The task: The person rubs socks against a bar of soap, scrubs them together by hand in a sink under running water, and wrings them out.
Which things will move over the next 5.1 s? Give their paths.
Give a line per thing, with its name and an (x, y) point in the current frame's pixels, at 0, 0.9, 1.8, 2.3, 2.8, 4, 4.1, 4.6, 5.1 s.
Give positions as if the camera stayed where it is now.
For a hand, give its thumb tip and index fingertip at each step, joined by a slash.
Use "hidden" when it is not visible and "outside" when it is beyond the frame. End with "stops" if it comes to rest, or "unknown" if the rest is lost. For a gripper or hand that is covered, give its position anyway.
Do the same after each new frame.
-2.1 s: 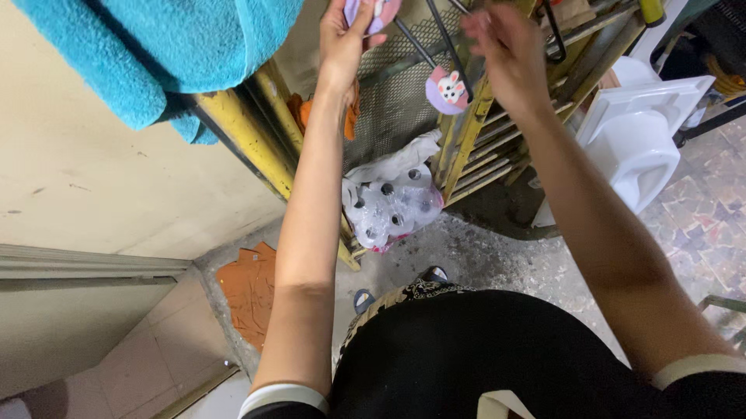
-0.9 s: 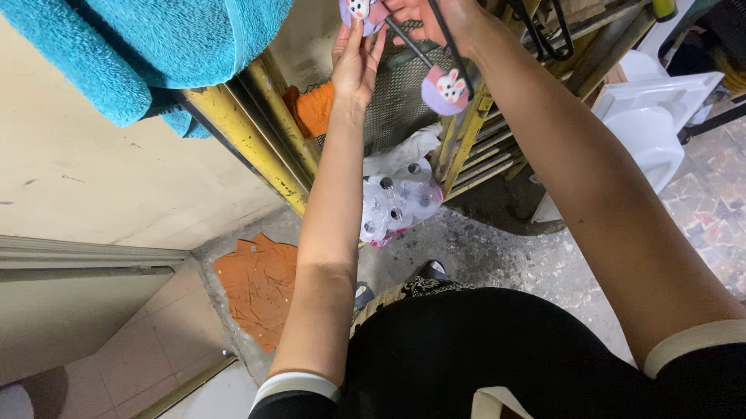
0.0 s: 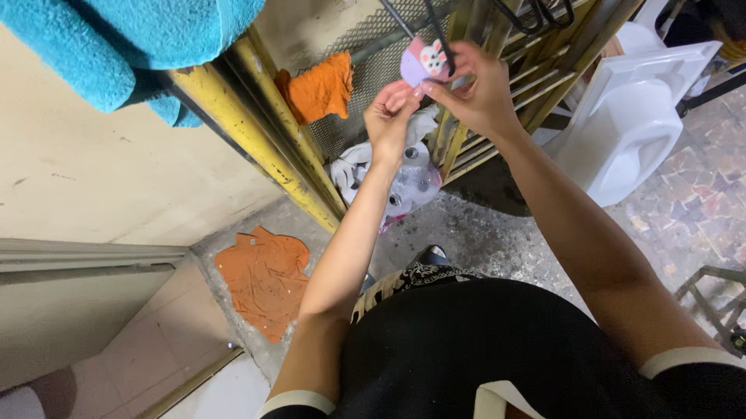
purple bunny sock: (424, 64) (430, 71) (429, 68) (435, 68) (431, 69) (437, 76) stops
left hand: (417, 94)/(411, 82) (388, 95)/(397, 96) (401, 55)/(404, 50) (414, 60)/(406, 55) (404, 57)/(401, 55) (418, 68)/(413, 55) (418, 66)/(414, 56) (406, 59)/(404, 55) (397, 69)/(398, 64)
right hand: (428, 82)/(437, 58) (434, 73)/(443, 66) (433, 72)/(446, 68) (436, 71)/(446, 67) (435, 72)/(444, 70) (435, 77)/(447, 71) stops

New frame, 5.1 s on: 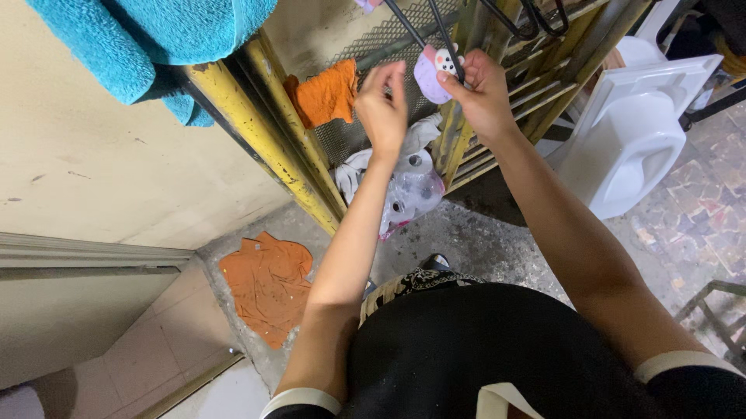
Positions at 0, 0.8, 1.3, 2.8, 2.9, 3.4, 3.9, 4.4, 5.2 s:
left hand: (400, 70)/(401, 66) (397, 68)/(396, 63) (414, 96)/(414, 90) (408, 95)/(410, 92) (422, 101)/(423, 92) (430, 113)/(437, 86) (423, 119)/(431, 91) (418, 122)/(421, 108) (354, 184)/(353, 183)
right hand: (441, 75)/(452, 74) (441, 75)/(452, 72) (440, 73)/(453, 73) (441, 69)/(454, 71) (441, 69)/(452, 70) (439, 70)/(452, 76) (438, 70)/(451, 75) (438, 71)/(456, 79) (444, 94)/(470, 61)

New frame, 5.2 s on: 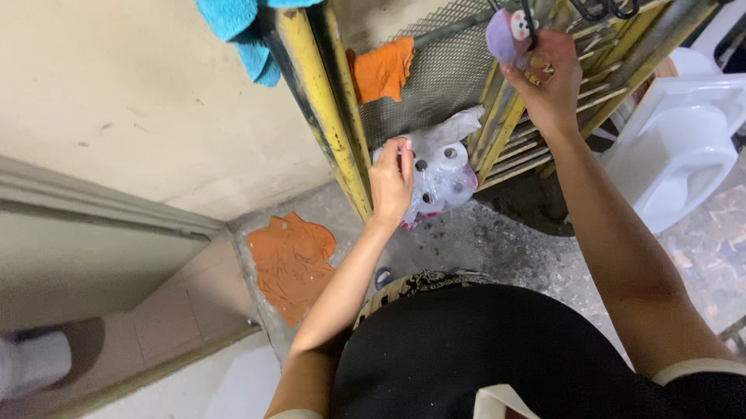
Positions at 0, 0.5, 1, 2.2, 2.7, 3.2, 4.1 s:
purple bunny sock: (509, 36) (529, 32) (546, 36) (554, 30) (547, 32) stops
left hand: (409, 144)/(406, 145) (461, 151)/(456, 151) (476, 117)/(469, 114) (488, 37)/(483, 34) (479, 39)/(474, 43) (453, 49)/(453, 58) (498, 26)/(492, 22)
right hand: (504, 66)/(535, 34) (507, 60)/(543, 24) (511, 41)/(537, 21) (520, 46)/(536, 20) stops

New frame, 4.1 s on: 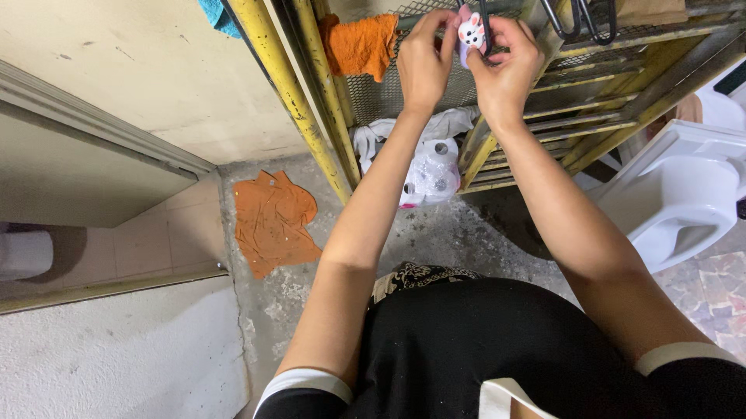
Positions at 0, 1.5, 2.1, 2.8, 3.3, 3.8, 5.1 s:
purple bunny sock: (470, 34) (395, 93) hidden hidden hidden hidden hidden
left hand: (454, 23)/(450, 17) (207, 204)/(224, 177) outside/(36, 229) outside outside outside outside
right hand: (469, 49)/(481, 23) (245, 228)/(226, 198) (92, 201)/(130, 203) outside outside outside outside

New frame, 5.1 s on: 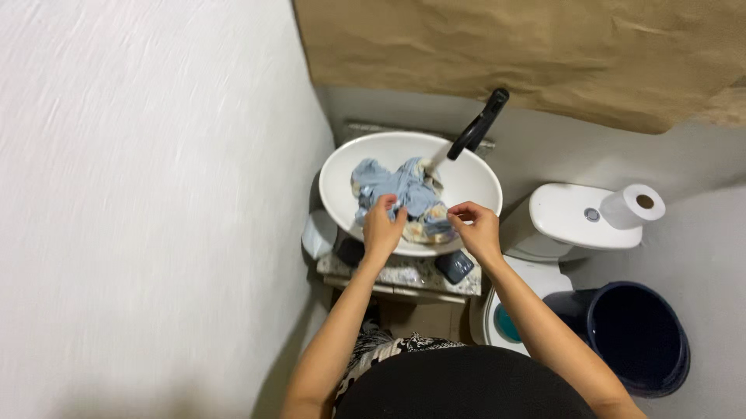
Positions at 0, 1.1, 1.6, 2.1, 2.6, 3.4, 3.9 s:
blue and cream patterned underwear: (427, 219) (420, 217) (433, 182) (426, 134) (393, 170) (432, 147) (433, 148)
light blue garment with cream trim: (378, 183) (379, 168) (372, 178) (360, 182) (378, 168) stops
left hand: (405, 209)/(394, 199) (359, 134)/(368, 139) (375, 185)/(358, 181) (402, 204)/(373, 164) (384, 186)/(386, 189) (401, 163)/(402, 152) (362, 145)/(371, 143)
right hand: (451, 216)/(451, 213) (435, 219)/(438, 213) (435, 171)/(433, 161) (441, 100)/(439, 92) (401, 150)/(403, 139) (453, 116)/(443, 118) (497, 95)/(482, 98)

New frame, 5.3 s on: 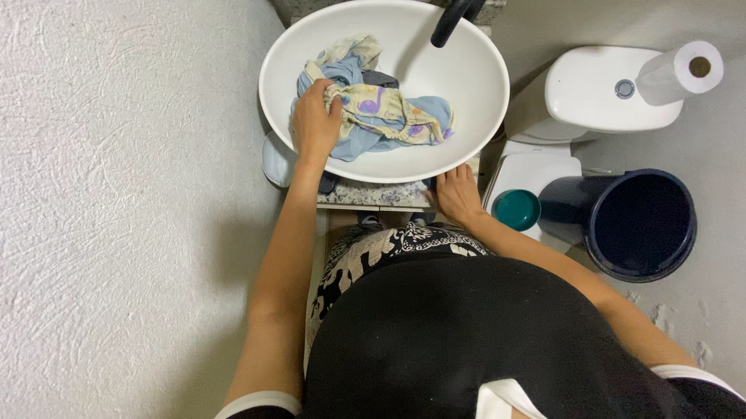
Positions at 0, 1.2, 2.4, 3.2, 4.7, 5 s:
blue and cream patterned underwear: (385, 119) (387, 117) (356, 128) (369, 117) (372, 127) (391, 123)
dark blue scrub brush: hidden (470, 167) (375, 105) (412, 95) (409, 107) (491, 148)
left hand: (338, 99)/(330, 85) (342, 95)/(337, 85) (316, 111)/(314, 101) (346, 122)/(342, 107) (330, 133)/(329, 123) (350, 141)/(342, 118)
right hand: (421, 193)/(446, 162) (458, 173)/(461, 163) (367, 146)/(353, 99) (398, 116)/(408, 67) (404, 129)/(404, 81) (490, 140)/(480, 118)

